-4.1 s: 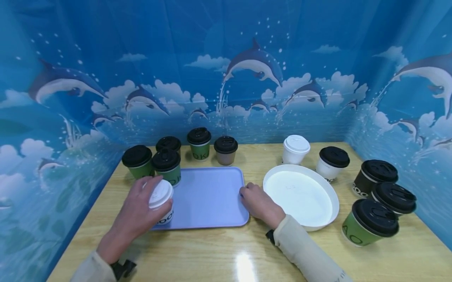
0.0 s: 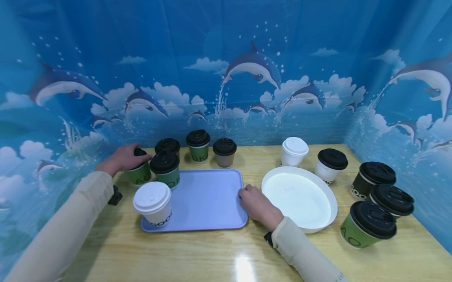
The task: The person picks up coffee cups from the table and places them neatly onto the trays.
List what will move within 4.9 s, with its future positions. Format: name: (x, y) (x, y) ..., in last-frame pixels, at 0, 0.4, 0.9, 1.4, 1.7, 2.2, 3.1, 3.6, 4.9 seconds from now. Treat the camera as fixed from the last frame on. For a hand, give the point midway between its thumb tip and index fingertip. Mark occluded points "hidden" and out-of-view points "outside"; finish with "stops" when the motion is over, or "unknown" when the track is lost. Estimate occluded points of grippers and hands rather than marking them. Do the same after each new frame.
green coffee cup with black lid: (138, 167) (136, 165) (131, 155) (136, 142) (139, 139) (148, 136) (170, 146) (175, 150) (186, 156)
left hand: (144, 150) (139, 151) (133, 140) (136, 126) (138, 123) (146, 117) (171, 128) (178, 132) (191, 139)

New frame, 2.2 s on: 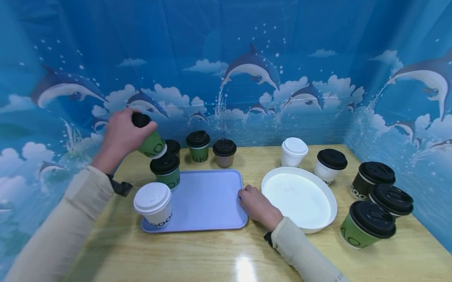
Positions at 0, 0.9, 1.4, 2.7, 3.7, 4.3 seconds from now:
green coffee cup with black lid: (148, 137) (170, 147) (175, 150) (186, 156) (191, 162) (192, 165)
left hand: (147, 119) (171, 129) (178, 133) (191, 140) (198, 147) (200, 150)

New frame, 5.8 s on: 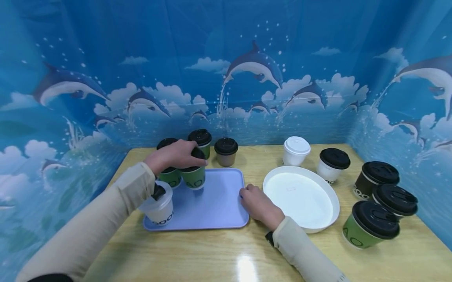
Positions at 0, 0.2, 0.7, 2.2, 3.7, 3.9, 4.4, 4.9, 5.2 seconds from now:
left hand: (202, 155) (202, 155) (204, 154) (208, 154) (207, 156) (206, 155) (203, 144) (180, 130) (170, 133)

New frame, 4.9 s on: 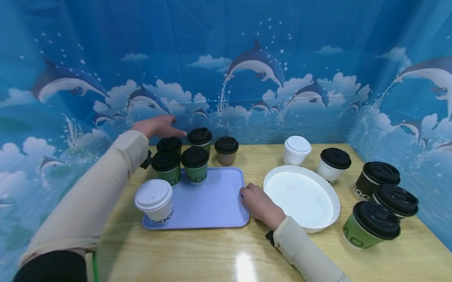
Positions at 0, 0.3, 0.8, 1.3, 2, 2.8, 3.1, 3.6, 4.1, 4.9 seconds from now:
brown coffee cup with black lid: (169, 146) (169, 146) (169, 146) (170, 145) (170, 145) (170, 145) (169, 145) (168, 143) (165, 138) (160, 125)
left hand: (180, 129) (170, 131) (166, 137) (166, 140) (167, 141) (167, 141) (166, 143) (165, 142) (166, 130) (157, 112)

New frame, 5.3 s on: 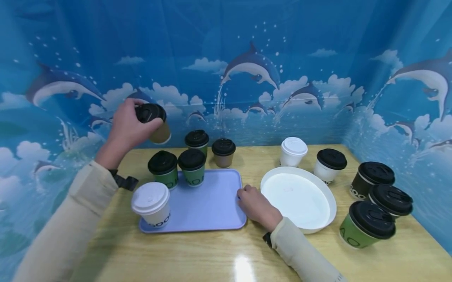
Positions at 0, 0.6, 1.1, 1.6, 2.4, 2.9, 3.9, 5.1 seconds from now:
brown coffee cup with black lid: (155, 124) (161, 136) (180, 157) (196, 175) (198, 191) (198, 195) (194, 206) (194, 204)
left hand: (150, 110) (158, 122) (178, 142) (194, 162) (200, 181) (200, 184) (196, 196) (196, 195)

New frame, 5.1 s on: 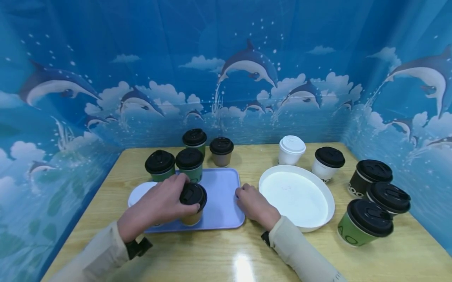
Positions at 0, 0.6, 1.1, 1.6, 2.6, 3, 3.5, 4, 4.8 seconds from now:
left hand: (194, 195) (193, 190) (192, 190) (191, 190) (239, 175) (237, 155) (230, 141) (222, 132) (205, 132)

